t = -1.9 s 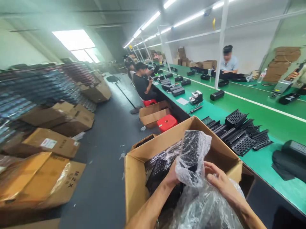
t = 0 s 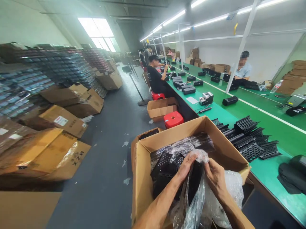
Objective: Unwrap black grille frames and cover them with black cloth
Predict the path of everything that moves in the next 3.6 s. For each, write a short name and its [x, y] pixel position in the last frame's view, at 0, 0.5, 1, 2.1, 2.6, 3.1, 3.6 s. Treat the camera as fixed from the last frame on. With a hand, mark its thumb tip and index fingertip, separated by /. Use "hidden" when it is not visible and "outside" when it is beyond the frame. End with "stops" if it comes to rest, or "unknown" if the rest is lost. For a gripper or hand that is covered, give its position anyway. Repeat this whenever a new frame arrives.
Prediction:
black grille frame: [194, 179] [186, 174] [192, 163] [167, 154] hidden hidden hidden
bunch of clear plastic bags: [213, 197] [208, 200] [204, 192] hidden [208, 202] [202, 209] [204, 195]
clear plastic bag: hidden hidden hidden hidden [196, 163] [178, 160] [188, 159]
left hand: [196, 154]/[199, 156] [187, 149]/[189, 149] [188, 160]/[186, 148] [167, 154]/[166, 146] [182, 159]/[186, 156] [181, 148]/[178, 156] [177, 155]/[174, 164]
right hand: [205, 161]/[201, 162] [198, 169]/[196, 170] [204, 164]/[204, 172] unknown

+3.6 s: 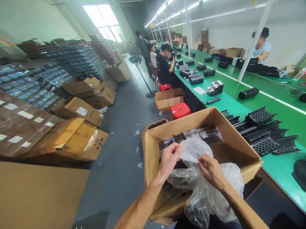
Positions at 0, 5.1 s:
right hand: [197, 164]/[198, 170] outside

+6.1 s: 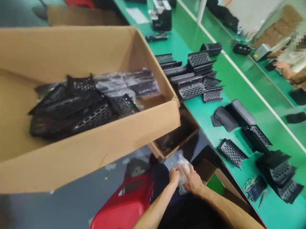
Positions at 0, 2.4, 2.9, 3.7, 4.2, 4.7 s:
black grille frame: hidden hidden hidden [125, 71] [124, 81] [131, 85]
clear plastic bag: hidden [119, 66] [134, 78] [108, 51] [115, 68] [126, 77]
left hand: [181, 175]/[184, 174] [109, 124]/[120, 126] [145, 88]/[144, 89] [85, 53]/[96, 69] [101, 60]/[118, 76] unknown

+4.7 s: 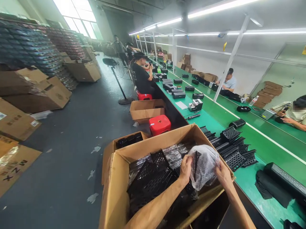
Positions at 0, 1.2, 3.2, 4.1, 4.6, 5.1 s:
black grille frame: [203, 167] [213, 168] [202, 178] hidden hidden hidden
clear plastic bag: [204, 164] [208, 159] hidden [196, 165] [208, 169] [207, 161]
right hand: [213, 165]/[212, 164] [212, 143]/[210, 151] [208, 168]/[207, 163] [207, 171]/[207, 173] [215, 159]/[218, 168] [212, 163]/[210, 161]

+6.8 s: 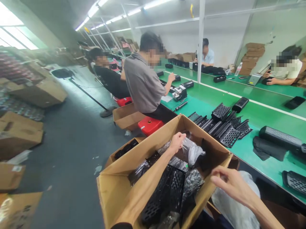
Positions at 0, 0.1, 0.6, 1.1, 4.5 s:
clear plastic bag: [234, 204] [224, 195] [223, 188] [224, 180] [233, 191]
clear plastic bag: [192, 151] [194, 148] [197, 153] [198, 141] hidden
left hand: [185, 134]/[181, 139] [186, 134]/[181, 140] [189, 146]/[185, 153] [192, 143]/[190, 151] [176, 134]/[174, 136]
right hand: [212, 175]/[212, 174] [200, 167]/[202, 161] [202, 148]/[207, 152] [214, 136]/[217, 136] [246, 187]/[241, 187]

